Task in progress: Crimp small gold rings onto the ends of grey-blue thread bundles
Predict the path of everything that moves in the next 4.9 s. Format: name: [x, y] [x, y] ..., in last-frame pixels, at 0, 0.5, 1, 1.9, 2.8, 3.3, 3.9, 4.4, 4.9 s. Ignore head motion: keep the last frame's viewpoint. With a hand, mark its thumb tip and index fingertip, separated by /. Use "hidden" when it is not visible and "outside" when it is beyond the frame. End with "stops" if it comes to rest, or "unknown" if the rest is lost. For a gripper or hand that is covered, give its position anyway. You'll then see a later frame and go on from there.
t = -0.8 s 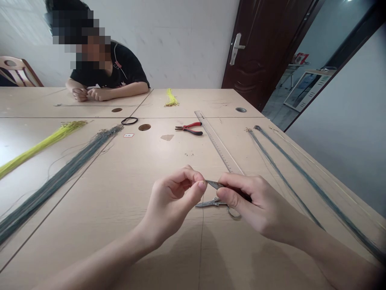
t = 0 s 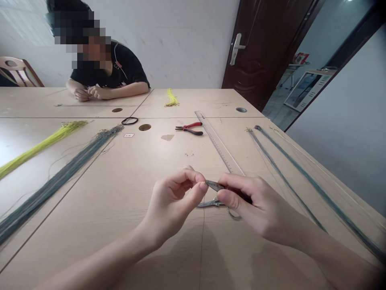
pink-handled thread snips: [229, 190] [229, 190] [230, 193] [230, 191] [240, 172] [237, 165] hidden hidden hidden
single grey-blue thread: [203, 230] [203, 230] [202, 229] [205, 231] [199, 221] [205, 231] [206, 233] [204, 236] [198, 233]
left hand: [205, 181]/[206, 193] [205, 182]/[205, 193] [203, 178]/[204, 192] [209, 182]/[206, 197] [194, 166]/[196, 178] [209, 178]/[210, 189] [211, 182]/[213, 198] [213, 183]/[215, 201] [211, 182]/[210, 198]
right hand: [215, 191]/[230, 208] [216, 192]/[231, 209] [216, 192]/[232, 210] [218, 193]/[229, 209] [230, 165]/[231, 184] [223, 165]/[218, 157] [206, 186]/[209, 195] [208, 188]/[201, 188] [214, 175]/[206, 182]

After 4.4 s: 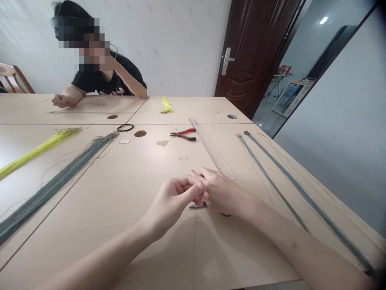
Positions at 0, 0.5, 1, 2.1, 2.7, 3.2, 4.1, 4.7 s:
left hand: [203, 183]/[205, 199] [202, 182]/[201, 197] [203, 183]/[204, 197] [203, 183]/[203, 199] [205, 184]/[203, 198] [202, 183]/[202, 196] [210, 192]/[208, 201] [198, 185]/[196, 195]
right hand: [201, 190]/[195, 190] [204, 176]/[197, 183] [203, 180]/[202, 185] [205, 181]/[202, 185] [206, 184]/[208, 191] [217, 172]/[213, 181] [205, 184]/[205, 194] [200, 186]/[199, 192]

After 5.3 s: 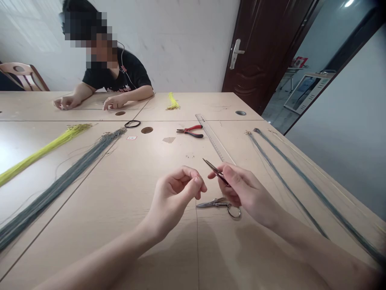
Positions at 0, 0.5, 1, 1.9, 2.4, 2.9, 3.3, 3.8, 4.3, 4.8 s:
pink-handled thread snips: [221, 176] [226, 191] [223, 197] [223, 198] [223, 197] [223, 198] [223, 198] [223, 198] [228, 195] [225, 198]
left hand: [200, 177]/[201, 186] [201, 182]/[202, 190] [202, 186]/[204, 193] [202, 188]/[201, 194] [204, 191]/[203, 195] stops
right hand: [222, 168]/[214, 183] [214, 191]/[212, 202] [211, 199]/[210, 207] [210, 198]/[221, 212] [213, 198]/[221, 212] [212, 199]/[226, 214] [211, 201]/[224, 214] [212, 201]/[227, 215] [215, 198]/[218, 211] [213, 200]/[231, 214]

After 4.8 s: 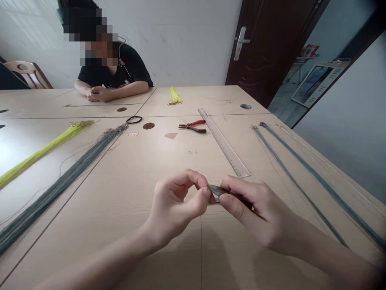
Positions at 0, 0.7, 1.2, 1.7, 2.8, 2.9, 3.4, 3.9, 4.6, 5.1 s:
pink-handled thread snips: [230, 196] [230, 196] [231, 195] [235, 193] [232, 195] [232, 195] [232, 194] [234, 193] [235, 188] [247, 188]
left hand: [209, 191]/[208, 194] [209, 190]/[208, 194] [209, 189]/[209, 194] [209, 189]/[208, 193] [209, 189]/[209, 194] [209, 190]/[208, 195] [209, 189]/[208, 194] [209, 189]/[208, 195] [208, 189]/[208, 195] [219, 190]/[217, 199]
right hand: [218, 198]/[237, 213] [219, 197]/[236, 214] [220, 198]/[241, 214] [220, 198]/[232, 211] [218, 196]/[242, 212] [218, 196]/[243, 212] [218, 197]/[241, 213] [219, 194]/[233, 211] [222, 188]/[237, 207] [222, 191]/[218, 191]

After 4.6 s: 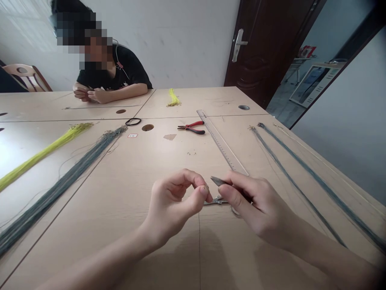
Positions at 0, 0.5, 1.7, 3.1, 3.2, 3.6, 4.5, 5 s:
pink-handled thread snips: [232, 188] [244, 188] [215, 174] [207, 184] stops
single grey-blue thread: [200, 234] [204, 234] [204, 239] [207, 240] [207, 241] [208, 240] [204, 239] [203, 238]
left hand: [206, 189]/[205, 195] [216, 190]/[215, 199] [216, 189]/[217, 200] [221, 194]/[216, 209] [221, 193]/[217, 209] [218, 190]/[216, 202] [213, 188]/[213, 198] [213, 188]/[214, 198]
right hand: [219, 189]/[234, 207] [219, 191]/[215, 192] [215, 179]/[206, 167] [216, 191]/[217, 197] [217, 188]/[218, 195] [217, 180]/[216, 187] [218, 185]/[216, 187] [216, 185]/[219, 191]

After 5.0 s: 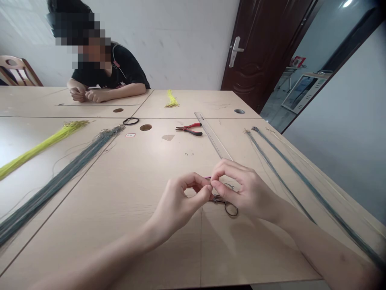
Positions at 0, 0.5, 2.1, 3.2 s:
single grey-blue thread: [201, 232] [202, 232] [203, 258] [202, 249]
clear plastic ruler: [217, 142] [217, 142] [228, 164] [233, 181]
left hand: [210, 186]/[211, 195] [210, 184]/[210, 194] [221, 221]/[225, 225] [213, 198]/[210, 201]
right hand: [214, 183]/[216, 189] [219, 178]/[217, 183] [245, 206]/[239, 199] [356, 256]/[308, 237]

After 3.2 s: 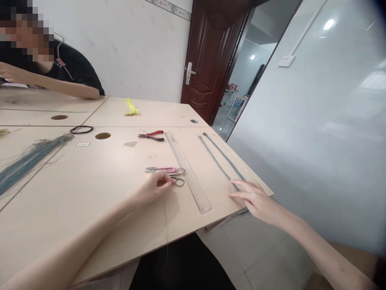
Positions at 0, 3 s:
clear plastic ruler: [185, 168] [182, 178]
right hand: [246, 195]/[230, 194] [198, 212]/[182, 202]

